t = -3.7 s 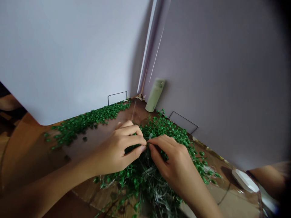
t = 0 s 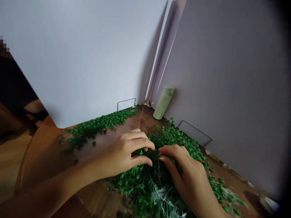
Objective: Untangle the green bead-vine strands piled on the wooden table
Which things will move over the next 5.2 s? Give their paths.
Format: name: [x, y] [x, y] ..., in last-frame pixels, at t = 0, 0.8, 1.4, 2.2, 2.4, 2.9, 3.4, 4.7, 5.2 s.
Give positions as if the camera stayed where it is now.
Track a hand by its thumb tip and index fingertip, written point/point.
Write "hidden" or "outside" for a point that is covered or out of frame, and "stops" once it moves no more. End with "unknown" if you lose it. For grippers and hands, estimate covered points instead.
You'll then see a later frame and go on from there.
tangled green bead-vine bunch: [157, 179] [170, 175] [166, 175] [163, 176] [163, 175] [164, 177] [164, 177] [166, 176] [168, 177]
left hand: [153, 162]/[154, 152] [151, 162]/[161, 168] [147, 153]/[151, 157] [144, 167]/[138, 180] [144, 176]/[138, 193] [125, 118]/[123, 125] [128, 120]/[131, 116] [144, 163]/[145, 180] [154, 211]/[151, 217]
right hand: [162, 156]/[158, 154] [147, 186]/[148, 157] [156, 168]/[153, 168] [162, 187]/[156, 159] [168, 195]/[156, 162] [184, 160]/[173, 138] [164, 157]/[159, 139] [162, 175]/[143, 159] outside

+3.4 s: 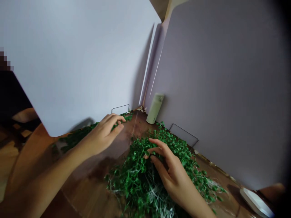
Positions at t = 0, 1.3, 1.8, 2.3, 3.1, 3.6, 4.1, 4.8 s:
left hand: [122, 125]/[124, 122] [135, 163]/[136, 177] [142, 199]/[139, 204] [133, 170]/[139, 174] [137, 160]/[144, 162] [138, 167]/[140, 168] [138, 167]/[136, 171] [132, 171]/[124, 184]
right hand: [154, 157]/[149, 141] [152, 173]/[135, 159] [138, 210]/[129, 212] [150, 179]/[139, 154] [151, 170]/[150, 163] [146, 174]/[153, 160] [145, 172]/[151, 166] [143, 178]/[148, 170]

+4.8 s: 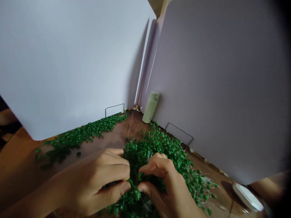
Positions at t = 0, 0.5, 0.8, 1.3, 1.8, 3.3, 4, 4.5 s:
tangled green bead-vine bunch: [150, 176] [150, 176] [149, 175] [146, 178] [151, 176] [157, 186] [153, 188] [153, 188]
left hand: [125, 177]/[116, 192] [118, 171]/[106, 186] [112, 149]/[97, 163] [96, 116]/[97, 120] [133, 167]/[137, 172] [145, 147]/[147, 144] [148, 150]/[151, 150] [147, 149]/[153, 149]
right hand: [138, 184]/[143, 175] [135, 190]/[143, 181] [130, 198]/[138, 203] [136, 182]/[135, 179] [138, 177]/[141, 180] [158, 152]/[152, 151] [155, 158]/[155, 148] [155, 157]/[152, 148]

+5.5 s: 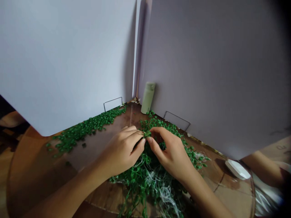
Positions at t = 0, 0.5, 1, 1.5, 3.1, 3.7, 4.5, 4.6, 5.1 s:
tangled green bead-vine bunch: [148, 165] [148, 166] [150, 165] [152, 165] [155, 160] [150, 155] [146, 159] stops
left hand: [144, 138]/[142, 148] [145, 141]/[146, 145] [147, 145]/[147, 149] [146, 148]/[145, 157] [141, 137]/[138, 141] [139, 133]/[138, 135] [114, 120]/[117, 115] [112, 120]/[114, 115] [112, 122]/[113, 117]
right hand: [149, 139]/[148, 135] [150, 141]/[146, 138] [153, 144]/[154, 152] [156, 149]/[162, 155] [131, 104]/[90, 78] [122, 99]/[124, 98] [146, 146]/[141, 136] stops

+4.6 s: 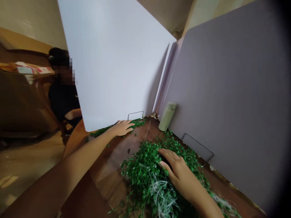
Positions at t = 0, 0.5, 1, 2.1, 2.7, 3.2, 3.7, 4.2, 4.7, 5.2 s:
left hand: [133, 129]/[135, 125] [132, 131]/[134, 126] [133, 130]/[132, 129] [126, 112]/[126, 118] [123, 116]/[123, 117] [120, 116]/[120, 116] [120, 117]/[123, 116] [120, 116]/[121, 118] [123, 116]/[121, 118] [124, 115]/[122, 118]
right hand: [160, 162]/[157, 151] [159, 160]/[156, 151] [158, 161]/[156, 151] [158, 161]/[156, 151] [159, 164]/[157, 152] [162, 171]/[159, 155] [162, 171]/[159, 154] [161, 172]/[158, 155] stops

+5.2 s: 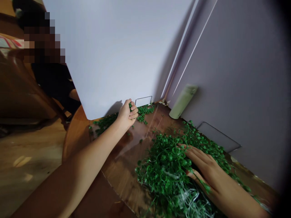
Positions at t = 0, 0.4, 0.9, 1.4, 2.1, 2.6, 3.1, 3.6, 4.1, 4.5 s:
handful of loose green beads: [130, 107] [132, 110] [133, 111] [133, 110] [135, 109] [135, 108] [134, 107] [134, 106] [136, 109] [136, 110]
left hand: [132, 100]/[131, 104] [134, 102]/[134, 106] [132, 102]/[135, 107] [133, 101]/[134, 106] [141, 98]/[140, 107] [141, 97]/[139, 105] [139, 97]/[137, 106] [139, 97]/[136, 106] [140, 98]/[139, 107] [140, 98]/[139, 106]

